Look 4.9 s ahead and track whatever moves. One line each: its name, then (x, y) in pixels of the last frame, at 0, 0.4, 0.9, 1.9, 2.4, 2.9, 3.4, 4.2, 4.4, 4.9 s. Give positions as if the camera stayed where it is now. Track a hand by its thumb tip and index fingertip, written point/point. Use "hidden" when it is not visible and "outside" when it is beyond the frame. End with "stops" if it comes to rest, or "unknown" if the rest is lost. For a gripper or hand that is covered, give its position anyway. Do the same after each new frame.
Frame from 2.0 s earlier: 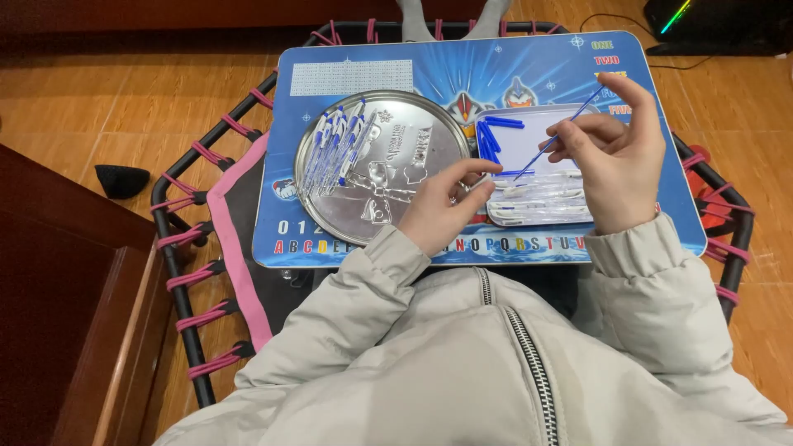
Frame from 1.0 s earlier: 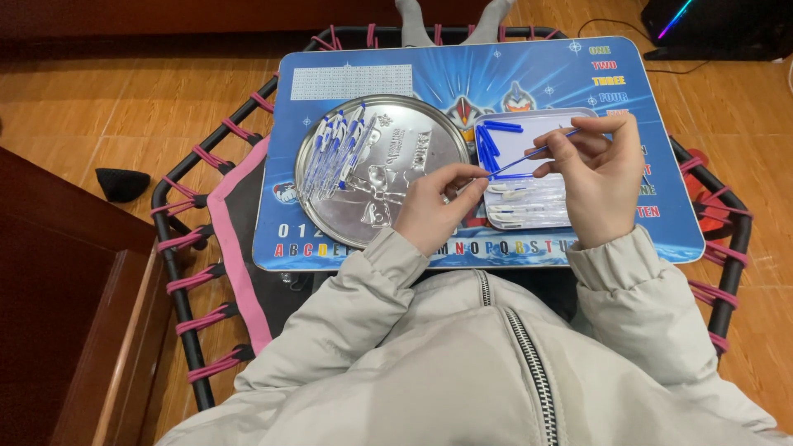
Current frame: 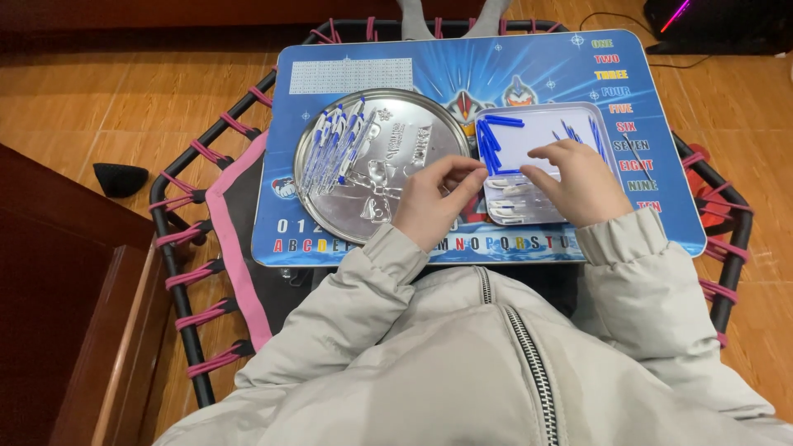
clear pen barrel with white clip: (451, 187) (451, 187) (452, 190) (453, 188) (453, 187) (453, 186) (455, 187) (467, 183) stops
short blue pen plunger: (509, 171) (509, 171) (509, 173) (513, 171) (537, 115) (506, 150) (502, 162) stops
left hand: (483, 175)/(484, 172) (484, 177)/(485, 172) (483, 179)/(485, 175) (484, 179)/(485, 175) (485, 178)/(486, 170) (486, 173)/(486, 166) (486, 175)/(488, 169) (491, 182)/(492, 161) (492, 181)/(492, 162) (498, 181)/(497, 164)
right hand: (528, 168)/(531, 156) (529, 188)/(528, 176) (526, 169)/(528, 158) (524, 172)/(525, 168) (540, 129)/(525, 112) (501, 155)/(501, 140) (512, 153)/(515, 144) (514, 156)/(514, 146) (515, 157)/(514, 148) (516, 156)/(517, 140)

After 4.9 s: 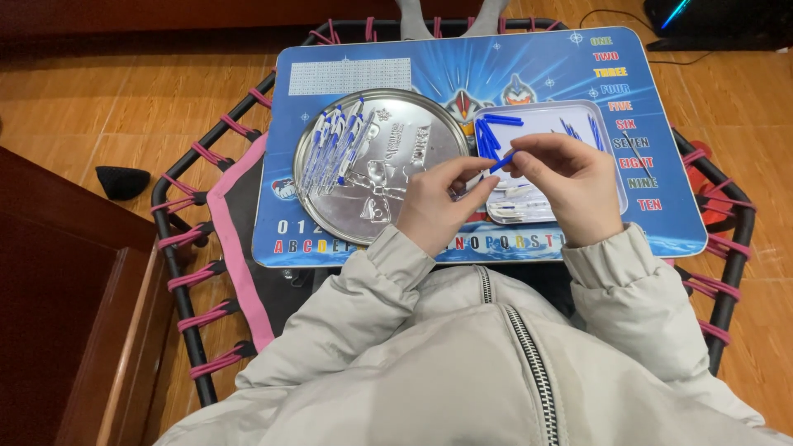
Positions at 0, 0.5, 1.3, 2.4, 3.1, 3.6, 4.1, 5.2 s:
clear pen barrel with white clip: (466, 185) (466, 186) (473, 185) (459, 165) (465, 162) (486, 174) (479, 164) (425, 142)
short blue pen plunger: (502, 162) (501, 166) hidden (487, 153) (495, 151) (502, 152) (509, 152) (436, 126)
left hand: (495, 182)/(493, 164) (488, 181)/(492, 170) (495, 180)/(498, 171) (460, 169)/(459, 164) (472, 171)/(471, 154) (498, 188)/(503, 173) (477, 173)/(482, 156) (426, 167)/(432, 153)
right hand: (513, 156)/(513, 141) (505, 166)/(512, 152) (500, 173)/(504, 166) (555, 123)/(536, 118) (559, 115)/(542, 97) (502, 144)/(481, 132) (556, 118)/(534, 111) (511, 137)/(511, 113)

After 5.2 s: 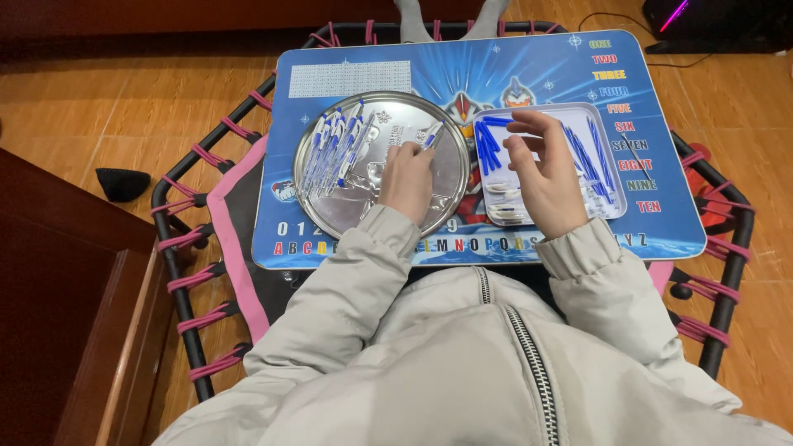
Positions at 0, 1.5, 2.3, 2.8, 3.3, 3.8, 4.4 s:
clear pen barrel with white clip: (426, 141) (371, 133) stops
left hand: (427, 166)/(433, 153) (449, 152)/(440, 124) (471, 154)/(468, 136) (473, 147)/(466, 136) stops
right hand: (513, 137)/(513, 113) (523, 156)/(522, 148) (572, 164)/(580, 153) (599, 199)/(607, 185) (608, 191)/(607, 182) (587, 188)/(587, 180) (610, 195)/(604, 190)

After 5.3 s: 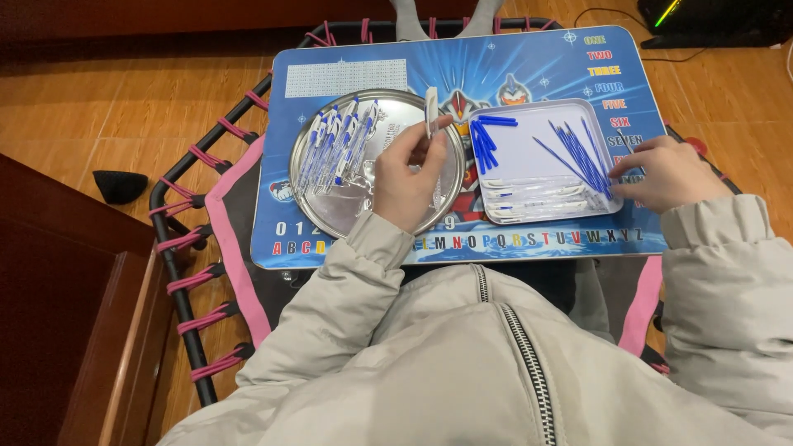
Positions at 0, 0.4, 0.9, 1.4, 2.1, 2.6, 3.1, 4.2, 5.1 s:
clear pen barrel with white clip: (432, 118) (436, 118) (439, 118) (440, 120) (470, 145) (447, 140) (452, 151) (459, 176) (469, 201)
left hand: (444, 142)/(453, 120) (446, 146)/(454, 124) (447, 146)/(458, 124) (449, 150)/(460, 129) (466, 167)/(472, 137) (448, 153)/(446, 144) (459, 165)/(456, 152) (462, 189)/(460, 178) (478, 213)/(472, 219)
right hand: (619, 194)/(615, 178) (612, 208)/(612, 196) (621, 206)/(616, 202) (597, 206)/(610, 203) (595, 154)/(591, 147) (477, 228)/(460, 227) (444, 277)/(414, 278) (490, 277)/(466, 265) (513, 257)/(501, 238)

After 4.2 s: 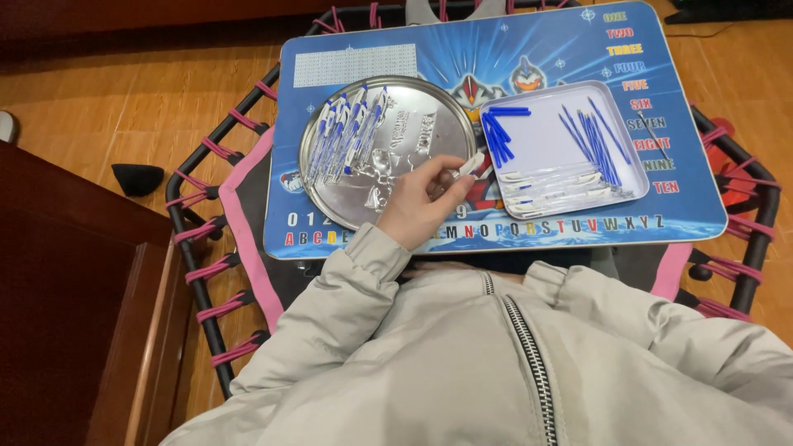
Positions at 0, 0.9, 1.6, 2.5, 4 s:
clear pen barrel with white clip: (466, 170) (476, 196) (447, 160) (459, 165) (457, 159)
left hand: (468, 183)/(467, 171) (484, 208)/(478, 214) (440, 168)/(451, 157) (467, 178)/(461, 127) (463, 172)/(474, 142)
right hand: (499, 272)/(475, 259) (523, 250)/(511, 231) (519, 205)/(508, 198) (494, 149)/(495, 141) (624, 122)/(629, 105)

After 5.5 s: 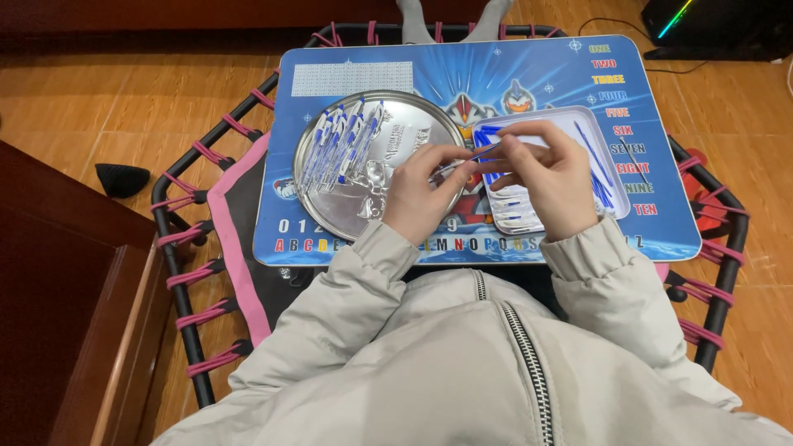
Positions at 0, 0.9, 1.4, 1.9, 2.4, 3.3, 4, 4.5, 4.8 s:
clear pen barrel with white clip: (449, 167) (444, 166) (444, 167) (446, 172) (445, 172) (443, 173) (458, 163) (459, 157) (438, 137)
short blue pen plunger: hidden hidden (502, 151) (490, 143) (489, 144) (482, 151) (488, 148) (480, 147) hidden
left hand: (472, 168)/(470, 156) (463, 170)/(459, 131) (463, 170)/(462, 140) (472, 170)/(473, 154) (469, 167)/(470, 156) (467, 166)/(468, 153) (470, 167)/(471, 147) (468, 163)/(469, 146) (441, 136)/(448, 132)
right hand: (510, 137)/(505, 130) (497, 163)/(505, 154) (507, 164)/(507, 140) (492, 147)/(494, 118) (492, 144)/(496, 122) (489, 153)/(488, 132) (501, 141)/(504, 132) (490, 158)/(486, 142) (509, 147)/(496, 126)

